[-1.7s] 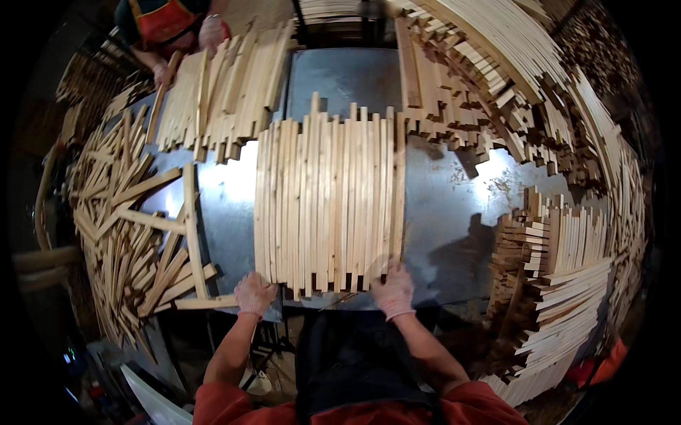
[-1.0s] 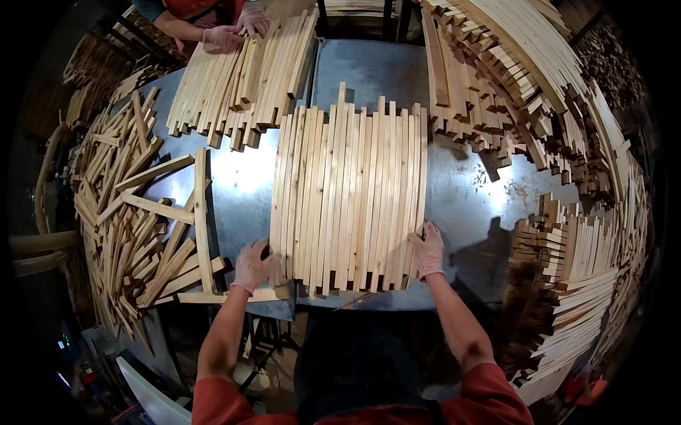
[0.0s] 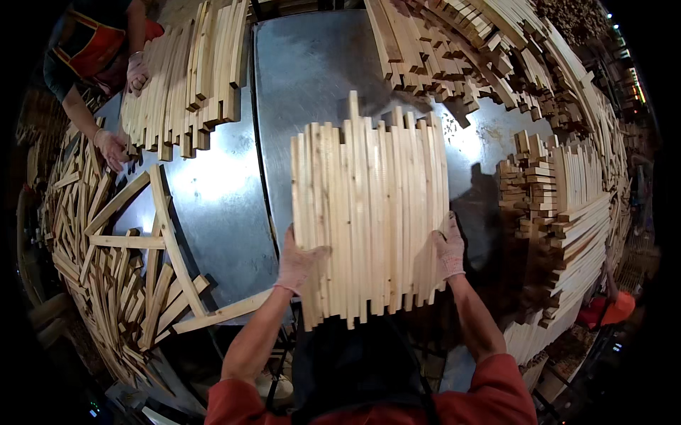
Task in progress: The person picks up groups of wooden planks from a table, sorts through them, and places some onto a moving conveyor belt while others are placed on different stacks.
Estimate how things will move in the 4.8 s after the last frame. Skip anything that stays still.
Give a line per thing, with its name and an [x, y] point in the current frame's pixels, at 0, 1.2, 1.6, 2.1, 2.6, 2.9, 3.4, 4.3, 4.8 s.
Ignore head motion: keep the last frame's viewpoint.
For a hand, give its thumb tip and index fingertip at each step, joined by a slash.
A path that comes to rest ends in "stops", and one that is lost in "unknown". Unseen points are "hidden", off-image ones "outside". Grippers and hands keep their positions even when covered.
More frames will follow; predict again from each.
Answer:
large batch of wooden planks: [369, 218] [394, 214] stops
small bunch of wooden planks: [305, 225] [312, 233] [363, 231] [385, 251] [430, 246] [550, 189] [558, 206] hidden hidden
left hand: [326, 246]/[298, 222] [302, 227]/[311, 229] [331, 237]/[315, 222] [388, 266]/[389, 257] [434, 279]/[424, 253] [540, 214]/[532, 193] [591, 210]/[581, 189] [318, 233]/[298, 213] [386, 133]/[374, 110]
right hand: [433, 233]/[447, 211] [302, 281]/[328, 250] [353, 294]/[377, 260] [383, 303]/[396, 273] [403, 312]/[412, 285] [440, 311]/[446, 278] [445, 326]/[446, 305] [456, 231]/[466, 218] [370, 332]/[367, 322]

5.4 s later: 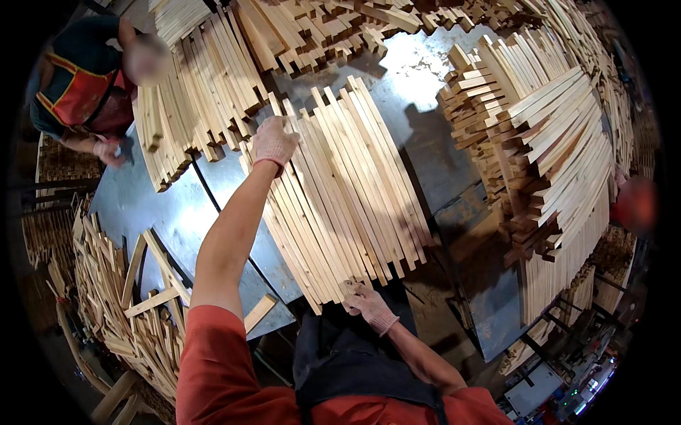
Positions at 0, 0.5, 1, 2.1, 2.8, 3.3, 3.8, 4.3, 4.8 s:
large batch of wooden planks: [340, 197] [340, 197] [340, 197] [340, 197] [345, 202] [364, 219] [319, 278] outside outside
single wooden plank: [314, 202] [312, 204] [329, 159] hidden hidden hidden hidden hidden hidden
left hand: [294, 133]/[281, 119] [293, 123]/[279, 112] [349, 219]/[349, 211] [388, 150]/[367, 130] [311, 240]/[285, 226] [326, 253]/[311, 237] [321, 331]/[291, 307] outside outside
right hand: [346, 298]/[342, 291] [352, 295]/[349, 284] [365, 300]/[354, 288] [437, 233]/[437, 213] [412, 202]/[422, 180] [417, 227]/[417, 212] [401, 242]/[385, 221] [308, 406]/[276, 377] outside

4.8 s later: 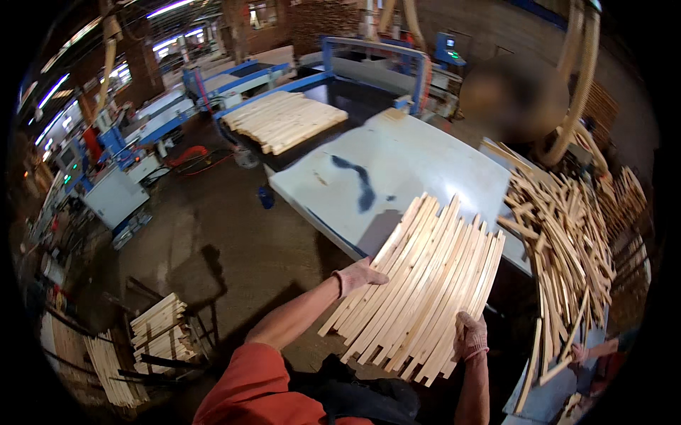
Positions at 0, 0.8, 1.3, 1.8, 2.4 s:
large batch of wooden planks: [422, 287] [386, 198] [347, 154] [343, 152] [341, 153]
left hand: [388, 282]/[385, 264] [363, 184]/[352, 170] [326, 149]/[319, 139] [320, 152]/[327, 146] [318, 152]/[324, 146]
right hand: [463, 317]/[467, 306] [414, 214]/[421, 213] [362, 162]/[372, 164] [362, 158]/[382, 160] [340, 139]/[354, 134]

